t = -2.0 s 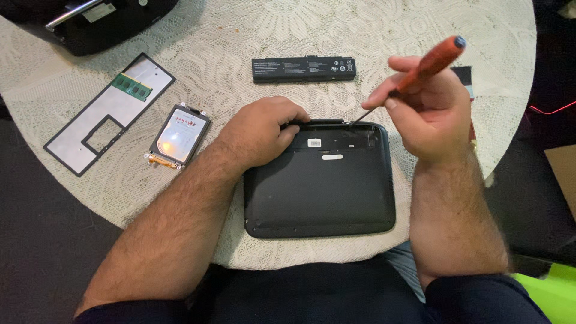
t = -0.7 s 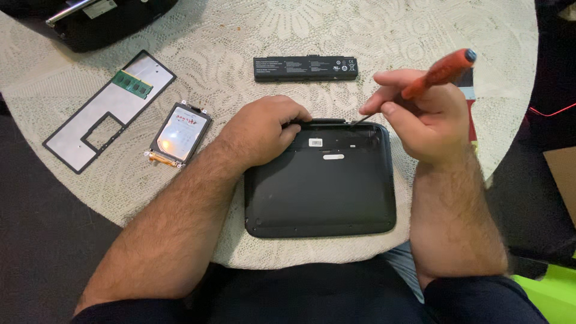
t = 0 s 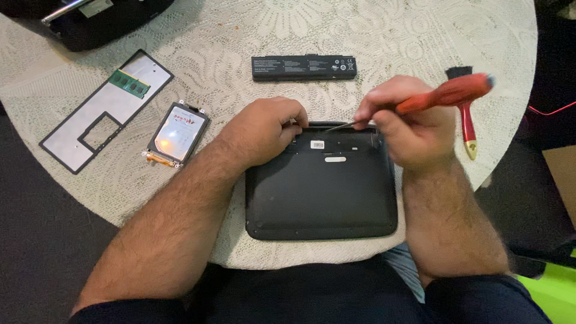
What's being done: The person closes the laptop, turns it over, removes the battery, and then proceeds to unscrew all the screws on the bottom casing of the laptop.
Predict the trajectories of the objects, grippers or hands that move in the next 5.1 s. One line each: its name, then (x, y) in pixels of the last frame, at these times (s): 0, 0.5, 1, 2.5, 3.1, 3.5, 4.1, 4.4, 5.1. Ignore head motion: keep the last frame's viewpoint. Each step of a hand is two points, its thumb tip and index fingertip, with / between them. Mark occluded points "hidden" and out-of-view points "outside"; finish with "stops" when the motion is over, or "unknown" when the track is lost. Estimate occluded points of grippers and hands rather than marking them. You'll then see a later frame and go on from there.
orange-handled screwdriver: (412, 104) (388, 108) (357, 103) (358, 89) (352, 89) (353, 87) (354, 94) (352, 89) (350, 94)
left hand: (296, 131)/(302, 128) (292, 130)/(304, 130) (330, 127)/(334, 121) (337, 122)/(333, 117) (337, 119)/(330, 115) (330, 114)/(329, 119) (335, 119)/(331, 116) (336, 122)/(332, 114) (335, 122)/(325, 118)
right hand: (377, 114)/(372, 97) (355, 115)/(350, 101) (331, 114)/(340, 105) (336, 107)/(349, 87) (327, 111)/(340, 93) (334, 111)/(339, 89) (325, 120)/(335, 103) (334, 110)/(339, 89) (326, 119)/(336, 104)

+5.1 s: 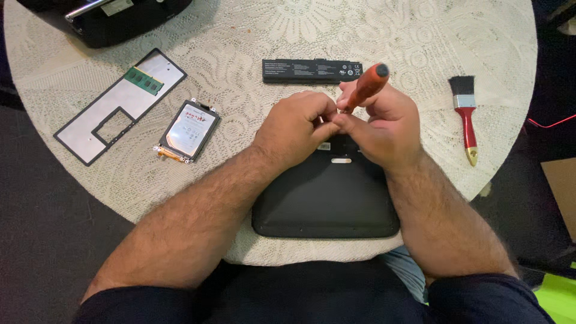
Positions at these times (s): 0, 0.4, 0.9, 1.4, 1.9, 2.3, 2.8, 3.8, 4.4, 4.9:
orange-handled screwdriver: (356, 97) (361, 97) (362, 91) (358, 98) (362, 96) (359, 101) (400, 87) (411, 90) stops
black portable radio: (108, 14) (108, 14) (108, 14) (108, 14) (108, 14) (108, 14) (108, 14) (108, 14) (108, 14) outside
left hand: (341, 124)/(331, 120) (339, 121)/(337, 120) (344, 120)/(339, 122) (341, 125)/(335, 117) (338, 120)/(339, 121) (339, 125)/(329, 120) (315, 136)/(320, 122) (189, 130)/(187, 124) (97, 20)/outside outside
right hand: (333, 120)/(343, 106) (331, 119)/(347, 110) (347, 111)/(350, 88) (338, 114)/(344, 102) (346, 111)/(341, 104) (334, 118)/(334, 109) (361, 105)/(359, 99) (369, 95)/(368, 98) stops

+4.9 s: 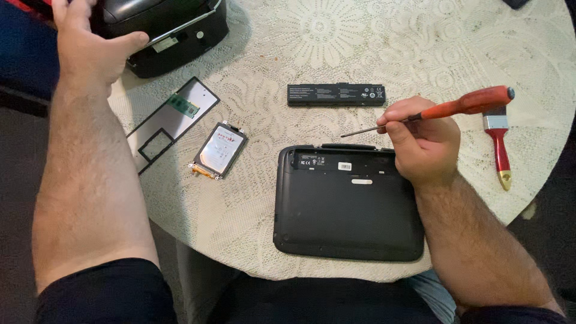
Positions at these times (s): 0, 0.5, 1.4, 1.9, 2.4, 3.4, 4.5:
orange-handled screwdriver: (432, 112) (431, 112) (433, 114) (433, 116) (435, 113) (365, 134) (362, 138)
black portable radio: (157, 29) (159, 22) (247, 11) (307, 12) (308, 21) (285, 50) (285, 50)
left hand: (145, 38)/(107, 0) (100, 0)/(89, 4) outside outside outside (303, 151)/(309, 144) (302, 151)/(309, 146)
right hand: (390, 117)/(388, 118) (390, 117)/(390, 118) (386, 123)/(389, 119) (390, 122)/(391, 118) (391, 122)/(391, 120) (333, 142)/(338, 140) (329, 144)/(335, 144)

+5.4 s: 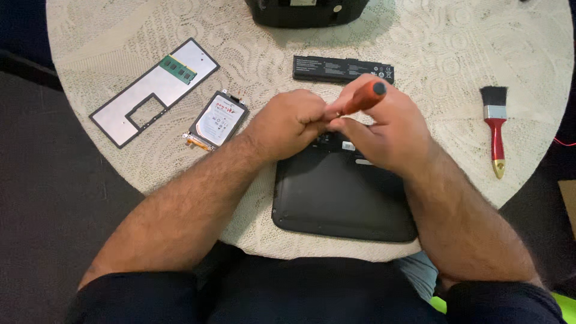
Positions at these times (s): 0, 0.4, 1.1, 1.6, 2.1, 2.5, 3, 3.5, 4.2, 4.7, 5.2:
orange-handled screwdriver: (353, 104) (364, 101) (358, 96) (355, 92) (351, 91) (355, 96) (354, 98) (353, 103) (375, 87) (413, 83) (414, 77)
left hand: (335, 125)/(332, 122) (339, 125)/(333, 125) (340, 125)/(332, 118) (340, 120)/(329, 117) (330, 119)/(334, 122) (338, 126)/(318, 117) (334, 122)/(327, 121) (338, 128)/(321, 119) (310, 125)/(320, 120) (324, 135)/(327, 130) (204, 93)/(212, 103)
right hand: (332, 121)/(336, 108) (369, 108)/(361, 79) (330, 111)/(343, 99) (332, 111)/(341, 104) (340, 103)/(335, 94) (331, 111)/(333, 107) (337, 115)/(334, 95) (332, 119)/(336, 113) (348, 105)/(350, 90) (369, 98)/(378, 85) (372, 90)/(378, 80)

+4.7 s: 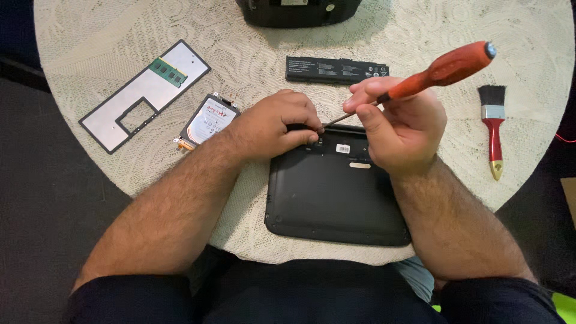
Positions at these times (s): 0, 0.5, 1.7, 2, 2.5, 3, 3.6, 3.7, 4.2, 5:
orange-handled screwdriver: (405, 88) (406, 81) (470, 61) (457, 60) (478, 77) (438, 122) (414, 122) (415, 121) (409, 127) (438, 127)
left hand: (317, 139)/(320, 133) (194, 96)/(203, 106) (292, 124)/(297, 114) (301, 136)/(303, 127) (295, 134)/(302, 127) (294, 135)/(306, 125) (303, 138)/(311, 125) (302, 138)/(310, 125) (325, 146)/(339, 123) (388, 145)/(382, 140)
right hand: (360, 103)/(369, 89) (363, 94)/(369, 85) (433, 69)/(437, 63) (429, 70)/(431, 64) (429, 92)/(431, 81) (395, 127)/(403, 123) (384, 127)/(393, 121) (384, 126)/(394, 120) (376, 133)/(386, 131) (428, 139)/(434, 118)

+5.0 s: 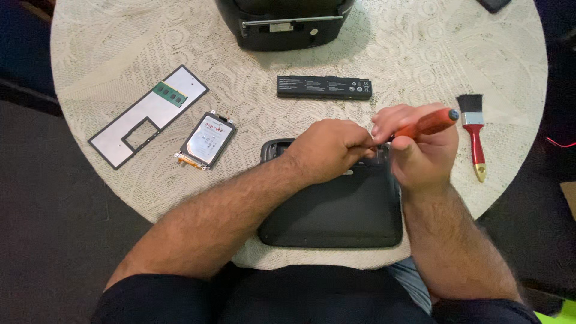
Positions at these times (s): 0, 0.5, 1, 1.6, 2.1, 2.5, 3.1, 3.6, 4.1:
orange-handled screwdriver: (409, 131) (398, 129) (384, 131) (380, 121) (385, 121) (383, 118) (425, 114) (447, 117) (442, 110)
left hand: (371, 151)/(366, 148) (371, 154)/(359, 145) (365, 153)/(355, 150) (370, 152)/(360, 148) (368, 151)/(356, 143) (364, 150)/(358, 144) (339, 154)/(344, 144) (345, 148)/(341, 146) (202, 124)/(203, 133)
right hand: (399, 143)/(406, 124) (386, 142)/(378, 124) (401, 129)/(380, 109) (371, 131)/(374, 121) (369, 142)/(375, 118) (360, 141)/(365, 117) (394, 125)/(397, 117) (413, 123)/(415, 115) (408, 115)/(408, 110)

